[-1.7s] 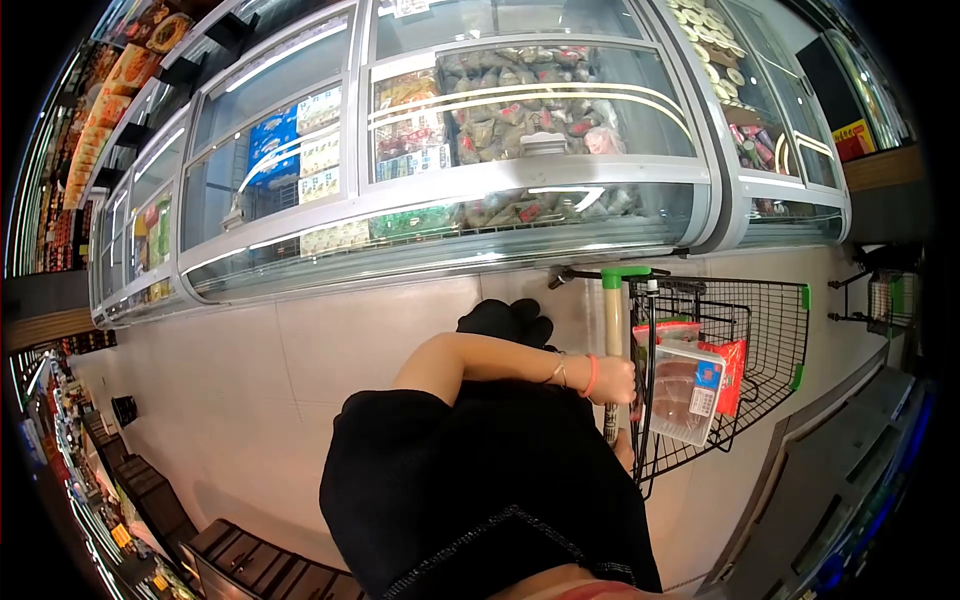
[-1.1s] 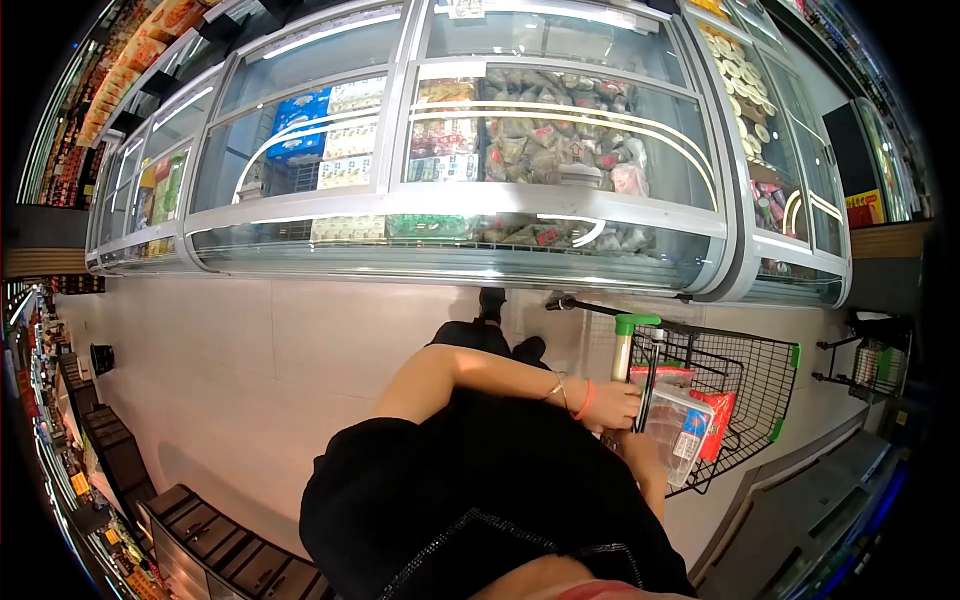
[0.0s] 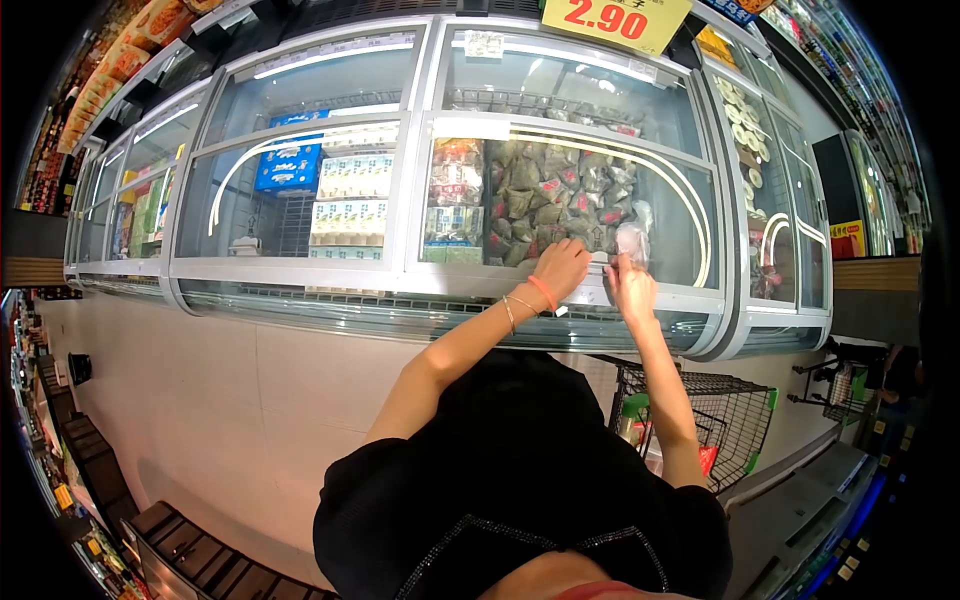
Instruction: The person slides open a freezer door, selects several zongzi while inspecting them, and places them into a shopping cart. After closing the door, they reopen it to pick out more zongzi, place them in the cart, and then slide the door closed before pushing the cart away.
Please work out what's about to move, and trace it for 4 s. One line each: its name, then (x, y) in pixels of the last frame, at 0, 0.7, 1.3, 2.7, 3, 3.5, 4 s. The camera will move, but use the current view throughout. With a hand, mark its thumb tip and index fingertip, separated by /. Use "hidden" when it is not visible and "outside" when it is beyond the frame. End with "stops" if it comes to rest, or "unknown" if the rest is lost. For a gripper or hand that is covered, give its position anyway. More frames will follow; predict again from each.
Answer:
sliding glass freezer door: (567, 198) (574, 168) (576, 123) (559, 159) stops
left hand: (586, 272)/(588, 263) (592, 218)/(586, 216) (590, 131)/(581, 132) (557, 214)/(552, 188) (472, 254)/(435, 233) (499, 264)/(451, 242) (504, 262)/(454, 241)
right hand: (610, 267)/(620, 268) (609, 222)/(617, 220) (602, 136)/(612, 137) (604, 155)/(608, 145) (609, 262)/(610, 250) (599, 279)/(607, 264) (604, 253)/(608, 248)

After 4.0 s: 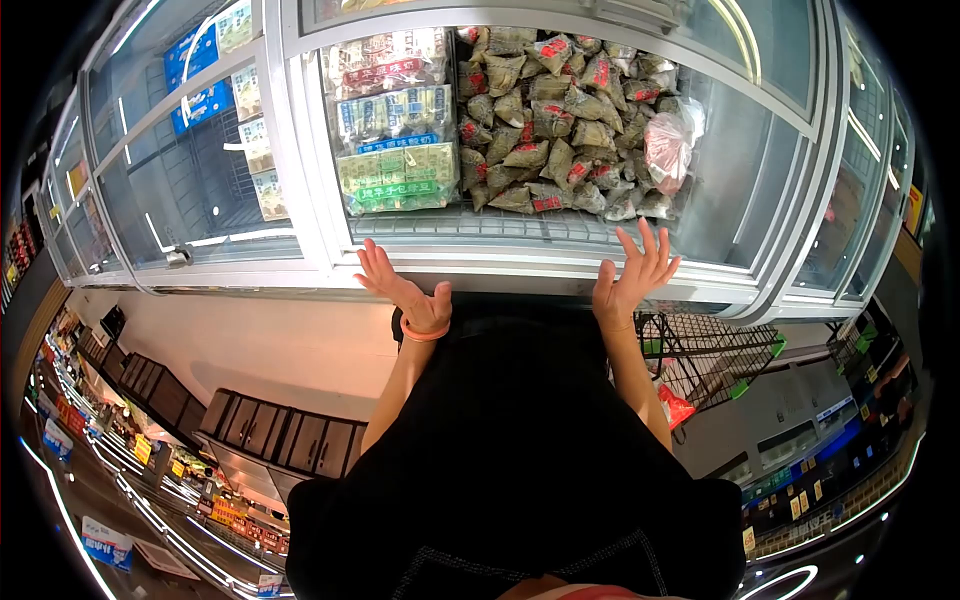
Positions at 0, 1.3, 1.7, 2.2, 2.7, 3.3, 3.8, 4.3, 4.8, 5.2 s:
left hand: (445, 282)/(373, 250) (298, 278)/(244, 265) (298, 282)/(246, 264) unknown
right hand: (607, 255)/(619, 229) (453, 166)/(445, 142) (451, 163)/(442, 139) (449, 173)/(447, 160) (447, 158)/(446, 151) (442, 161)/(445, 149) (415, 114)/(448, 85) (425, 106)/(451, 89) (415, 104)/(450, 92) (412, 109)/(449, 94)

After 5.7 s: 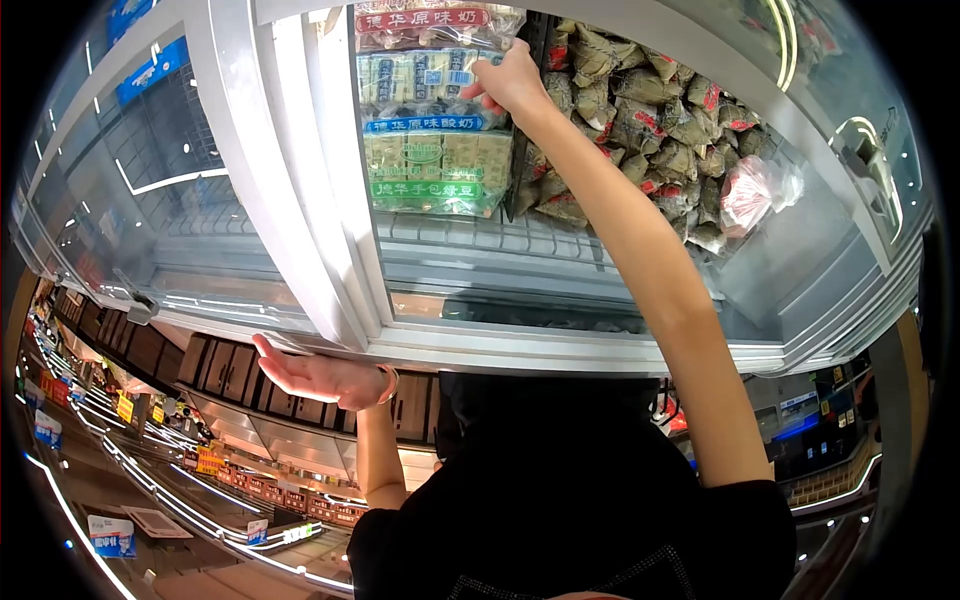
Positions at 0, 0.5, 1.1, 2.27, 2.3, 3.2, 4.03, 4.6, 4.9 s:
left hand: (334, 403)/(256, 361) (339, 401)/(258, 354) (337, 407)/(259, 352) (322, 379)/(275, 361) (322, 380)/(275, 361) (321, 376)/(289, 364) (326, 391)/(292, 349) (337, 399)/(299, 353) (361, 425)/(309, 404)
right hand: (479, 68)/(518, 48) (475, 117)/(516, 91) (506, 196)/(518, 145) (712, 371)/(734, 364) (715, 371)/(737, 364) (716, 355)/(730, 350) (716, 364)/(730, 341) (715, 360)/(728, 342) (712, 353)/(727, 345)

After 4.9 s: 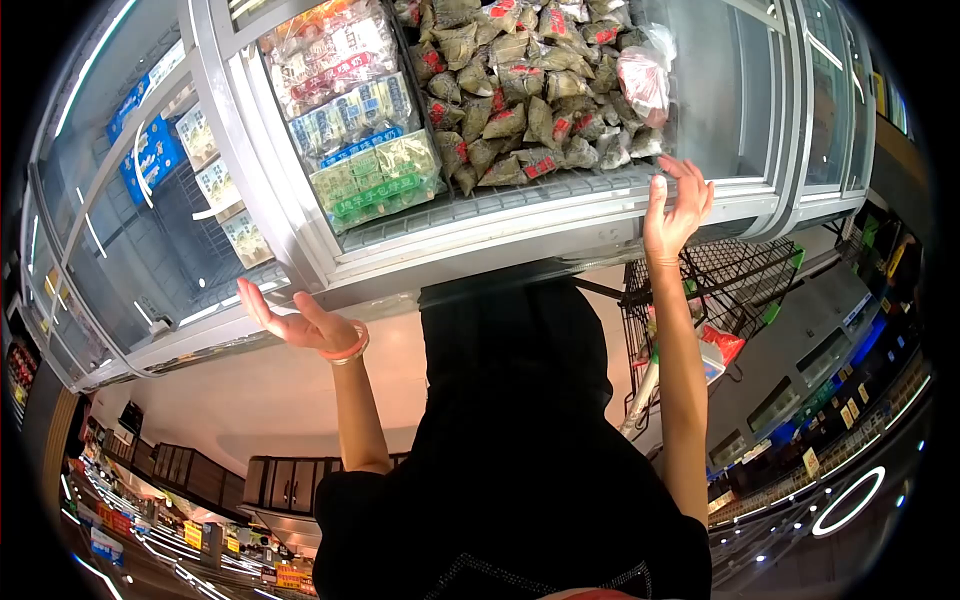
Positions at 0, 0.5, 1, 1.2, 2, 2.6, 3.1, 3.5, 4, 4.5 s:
leaf-wrapped zongzi with red label: (537, 163) (537, 163) (546, 163) (546, 163) (554, 157) (559, 161) (562, 134) (639, 227) (686, 479) (635, 529)
left hand: (297, 297)/(256, 279) (532, 106)/(529, 101) (540, 155)/(537, 153) (541, 155)/(536, 153) (544, 157)/(540, 154) (544, 161)/(540, 158) (556, 122)/(557, 118) (610, 191)/(613, 180) (671, 514)/(670, 511) unknown
right hand: (648, 174)/(662, 163) (645, 175)/(665, 165) (644, 176)/(664, 164) (643, 176)/(664, 162) (644, 175)/(663, 161) (645, 175)/(664, 164) (650, 176)/(672, 170) (663, 182)/(680, 179) (678, 411)/(688, 382) (650, 494)/(656, 484)

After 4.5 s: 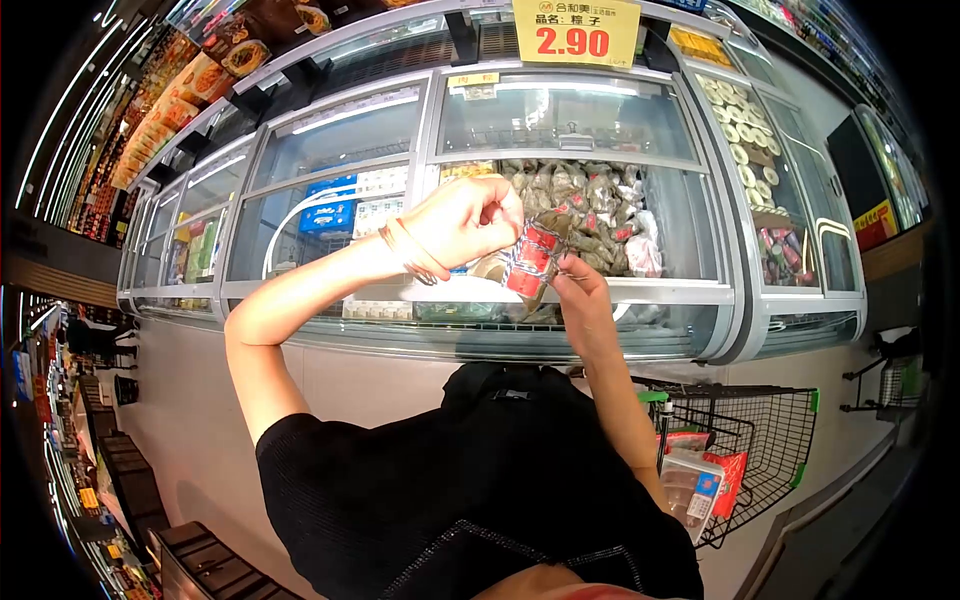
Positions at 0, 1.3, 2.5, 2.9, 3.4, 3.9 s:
leaf-wrapped zongzi with red label: (533, 265) (516, 287) (559, 306) (547, 328) (533, 330) (577, 357)
right hand: (551, 279)/(551, 263) (527, 306)/(533, 284) (546, 337)/(570, 292) (528, 354)/(559, 308) (523, 359)/(550, 304) (551, 373)/(583, 318)

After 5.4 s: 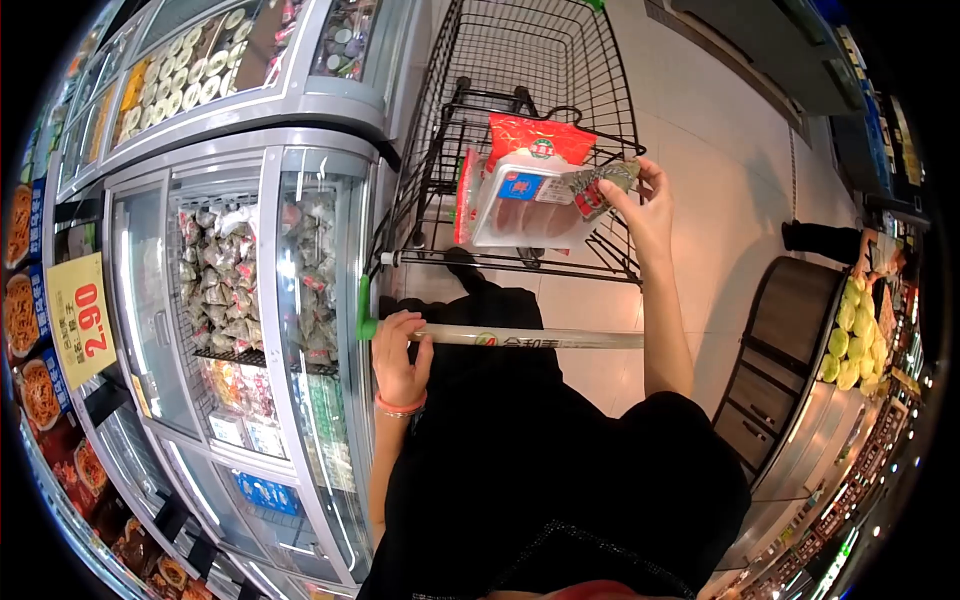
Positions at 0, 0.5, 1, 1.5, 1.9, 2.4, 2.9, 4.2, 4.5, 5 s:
black wire shopping cart with green trim: (518, 142) (534, 131) (530, 137) (533, 136) (531, 133) (516, 135) (497, 129) (429, 137) stops
leaf-wrapped zongzi with red label: (603, 187) (660, 184) (627, 185) (626, 194) (617, 204) (605, 206) (557, 194) (316, 269) (287, 309) (307, 316)
left hand: (426, 337)/(420, 323) (449, 315)/(446, 303) (453, 295)/(447, 284) (450, 294)/(444, 284) (447, 288)/(440, 281) (442, 291)/(432, 287) (434, 297)/(424, 292) (240, 348)/(241, 346) (263, 323)/(262, 324) (268, 307)/(267, 306)
right hand: (602, 183)/(637, 161) (666, 175)/(693, 174) (638, 177)/(656, 169) (641, 187)/(651, 177) (633, 193)/(643, 181) (618, 199)/(626, 181) (565, 185)/(565, 154) (295, 259)/(323, 227) (275, 317)/(289, 265) (309, 335)/(306, 278)

